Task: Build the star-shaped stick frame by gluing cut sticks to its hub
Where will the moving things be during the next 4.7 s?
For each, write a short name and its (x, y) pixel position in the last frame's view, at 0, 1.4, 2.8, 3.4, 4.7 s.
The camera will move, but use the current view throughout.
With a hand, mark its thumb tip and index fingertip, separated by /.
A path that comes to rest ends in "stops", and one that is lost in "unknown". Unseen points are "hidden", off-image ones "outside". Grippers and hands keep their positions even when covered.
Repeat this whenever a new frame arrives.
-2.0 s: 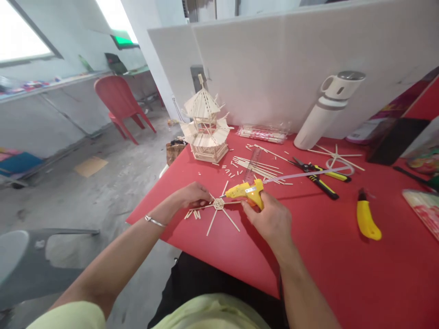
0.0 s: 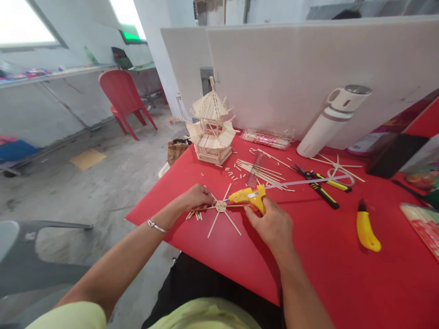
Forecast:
yellow hot glue gun: (252, 196) (252, 189) (286, 238) stops
bunch of short cut sticks: (195, 216) (195, 216) (181, 208) hidden (194, 170)
left hand: (216, 204)/(211, 205) (198, 211)/(192, 215) (181, 209)/(179, 213) (197, 167)/(196, 171) (192, 172)/(195, 170)
right hand: (248, 206)/(259, 206) (254, 205)/(262, 204) (207, 235)/(205, 230) (207, 238)/(204, 232) (226, 167)/(226, 168)

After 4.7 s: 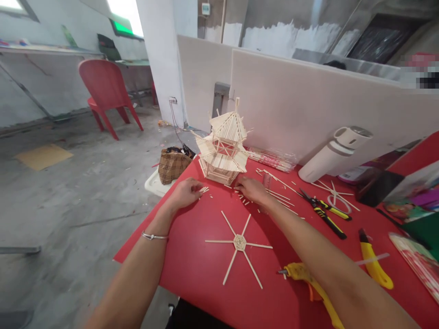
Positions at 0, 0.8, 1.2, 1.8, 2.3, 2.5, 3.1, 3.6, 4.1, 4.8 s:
short cut stick piece: hidden hidden hidden hidden hidden hidden hidden (212, 195) (207, 195) (227, 228)
right hand: (236, 188)/(236, 188) (209, 193)/(209, 195) (237, 190)/(237, 192) (250, 187)/(248, 188) (242, 186)/(244, 189) (229, 194)/(231, 196) (206, 195)/(207, 194) (215, 196)/(215, 195) (209, 196)/(209, 195) (230, 226)/(231, 229)

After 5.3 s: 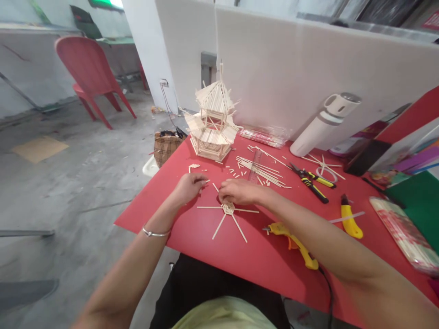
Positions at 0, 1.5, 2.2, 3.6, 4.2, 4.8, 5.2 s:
left hand: (208, 183)/(208, 183) (227, 201)/(221, 201) (226, 205)/(219, 206) stops
right hand: (226, 200)/(223, 204) (227, 195)/(226, 198) (245, 253)/(238, 248) (248, 240)/(242, 233) stops

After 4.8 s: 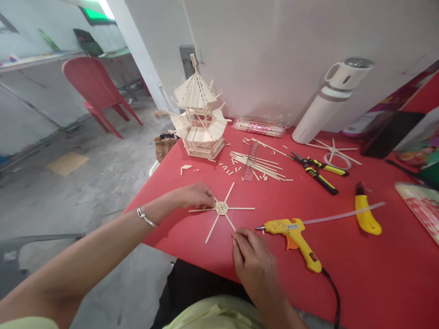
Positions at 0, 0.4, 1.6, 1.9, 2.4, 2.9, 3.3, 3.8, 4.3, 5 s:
six-spoke stick frame with hexagonal hub: (222, 208) (222, 208) (222, 208) (222, 209) (221, 208) (220, 208) (221, 207) (220, 207) (220, 208) (211, 196)
short cut stick piece: (215, 204) (216, 204) (216, 204) (216, 204) (215, 204) (214, 204) (214, 203) (214, 203) (213, 204) (206, 193)
left hand: (214, 206)/(209, 209) (214, 206)/(209, 209) (215, 207)/(208, 209) (215, 206)/(209, 209) (214, 206)/(210, 210) (214, 206)/(210, 210) (213, 205)/(210, 210) (213, 205)/(209, 210) (213, 205)/(209, 210) (206, 195)/(201, 199)
right hand: (241, 242)/(234, 235) (241, 242)/(233, 235) (243, 242)/(233, 235) (243, 242)/(233, 235) (243, 241)/(232, 233) (242, 240)/(232, 232) (243, 239)/(232, 232) (243, 239)/(232, 232) (242, 240)/(231, 232) (228, 225)/(218, 213)

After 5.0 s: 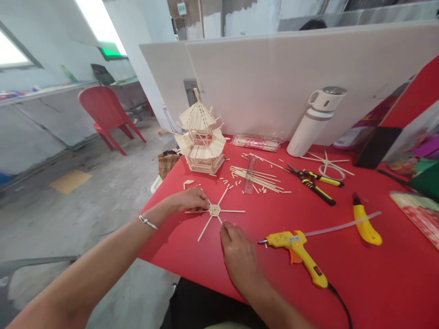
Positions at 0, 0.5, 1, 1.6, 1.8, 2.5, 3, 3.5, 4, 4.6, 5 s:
clear plastic ruler: (250, 175) (250, 175) (250, 175) (250, 175) (250, 175) (250, 175) (250, 175) (248, 170) (227, 211) (221, 219) (222, 221)
short cut stick piece: (209, 207) (207, 204) (206, 205) (205, 205) (205, 205) (201, 197) (204, 188) (212, 183) (206, 182) (201, 182) (201, 183)
left hand: (209, 209)/(204, 213) (207, 206)/(203, 210) (207, 207)/(203, 210) (206, 206)/(203, 210) (207, 206)/(205, 210) (200, 200)/(195, 203) (203, 191)/(201, 193) (212, 183)/(208, 181) (206, 183)/(207, 181) (201, 183)/(203, 180) (200, 182)/(202, 181)
right hand: (231, 240)/(221, 227) (226, 235)/(217, 224) (226, 235)/(218, 225) (226, 235)/(217, 225) (225, 235)/(217, 225) (215, 228)/(211, 222) (245, 195)/(245, 195) (240, 175)/(247, 172) (223, 218)/(227, 230) (219, 226)/(228, 237) (219, 226)/(227, 238)

